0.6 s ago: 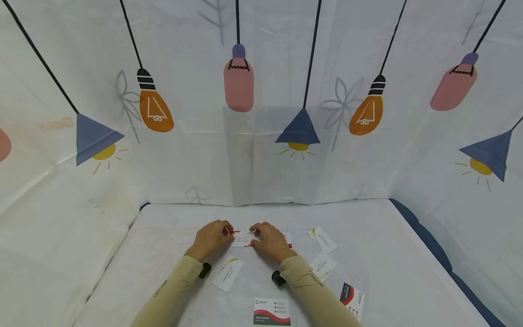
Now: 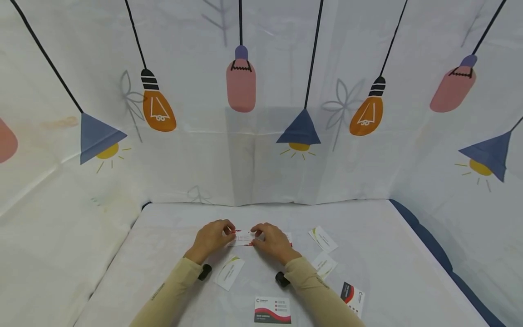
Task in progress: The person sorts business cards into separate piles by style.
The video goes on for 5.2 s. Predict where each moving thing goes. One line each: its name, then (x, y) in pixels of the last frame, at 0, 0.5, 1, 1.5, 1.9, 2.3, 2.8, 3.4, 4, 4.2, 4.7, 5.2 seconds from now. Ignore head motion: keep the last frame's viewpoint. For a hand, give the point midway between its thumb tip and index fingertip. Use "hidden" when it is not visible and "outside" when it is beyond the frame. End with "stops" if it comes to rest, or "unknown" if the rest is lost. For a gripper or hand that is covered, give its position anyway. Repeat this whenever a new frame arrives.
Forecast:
white business card with red corner pattern: (244, 238) (233, 243) stops
business card with red and black wave: (272, 310) (272, 310) (272, 310) (272, 310) (273, 310) (273, 310) (273, 309) (273, 305) (274, 296) (274, 294) (275, 288) (277, 260)
left hand: (233, 236) (238, 245) (245, 268) (257, 297) (263, 312) (263, 313) (263, 312) (264, 306) (264, 296) (264, 294) (264, 287) (267, 262)
right hand: (253, 239) (259, 250) (270, 271) (277, 295) (282, 312) (283, 315) (283, 315) (284, 310) (285, 298) (285, 295) (285, 289) (287, 264)

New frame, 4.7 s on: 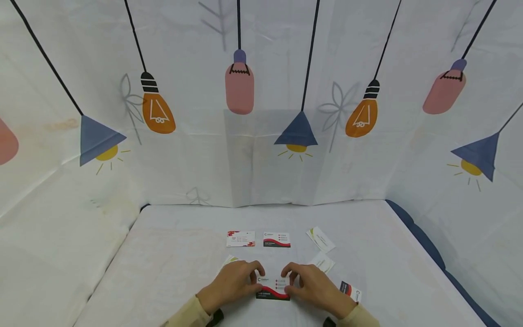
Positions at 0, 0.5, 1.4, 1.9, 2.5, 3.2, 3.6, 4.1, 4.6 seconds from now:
business card with red and black wave: (274, 288) (275, 260) (278, 233) stops
left hand: (263, 286) (265, 262) (269, 231) (269, 234) (268, 236) (268, 238) (268, 237) (269, 237) (278, 241)
right hand: (284, 288) (286, 263) (287, 232) (287, 236) (286, 237) (287, 240) (287, 238) (286, 239) (294, 247)

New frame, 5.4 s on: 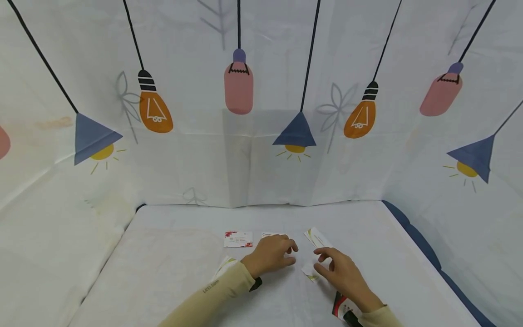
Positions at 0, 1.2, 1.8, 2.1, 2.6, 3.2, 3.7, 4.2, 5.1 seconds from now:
business card with red and black wave: (342, 305) (342, 305) (347, 302) (347, 301) (347, 300) (346, 299) stops
left hand: (296, 259) (332, 286) (346, 295) (348, 297) (348, 298) (342, 298) (350, 295) (349, 298) (350, 299)
right hand: (316, 263) (355, 295) (361, 299) (361, 297) (361, 297) (358, 297) stops

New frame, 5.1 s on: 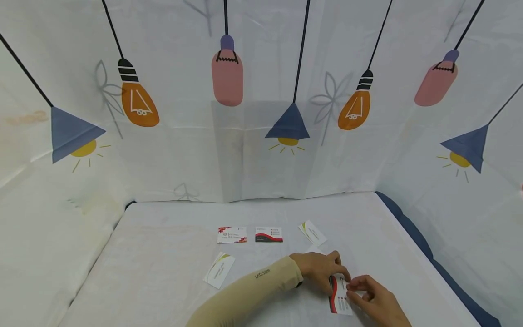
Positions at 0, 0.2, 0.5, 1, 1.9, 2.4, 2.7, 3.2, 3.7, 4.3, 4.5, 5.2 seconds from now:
business card with red and black wave: (341, 294) (341, 293) (341, 293) (340, 294) (342, 291) (341, 290) (341, 289) (339, 286) (329, 264) (300, 241) (290, 234) (273, 222)
left hand: (345, 293) (343, 293) (342, 292) (340, 291) (336, 287) (336, 288) (336, 287) (334, 276) (323, 254) (293, 232) (283, 224) (265, 215)
right hand: (350, 294) (351, 293) (352, 292) (353, 294) (347, 302) (346, 302) (347, 301) (353, 291) (348, 267) (317, 243) (307, 235) (287, 219)

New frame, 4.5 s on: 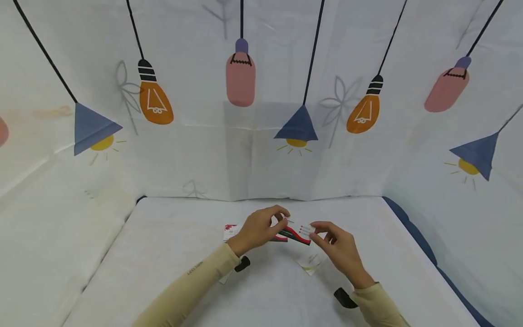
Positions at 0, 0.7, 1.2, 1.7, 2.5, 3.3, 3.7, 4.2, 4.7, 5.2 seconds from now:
business card with red and black wave: (296, 233) (284, 215) (282, 218) (276, 219) (274, 221) (287, 218) stops
left hand: (290, 223) (271, 214) (269, 222) (267, 226) (266, 229) (269, 218) (280, 222) (295, 226) (305, 230) (310, 228)
right hand: (313, 234) (294, 218) (287, 224) (285, 228) (285, 232) (320, 225) (327, 227) (329, 231) (327, 235) (325, 240)

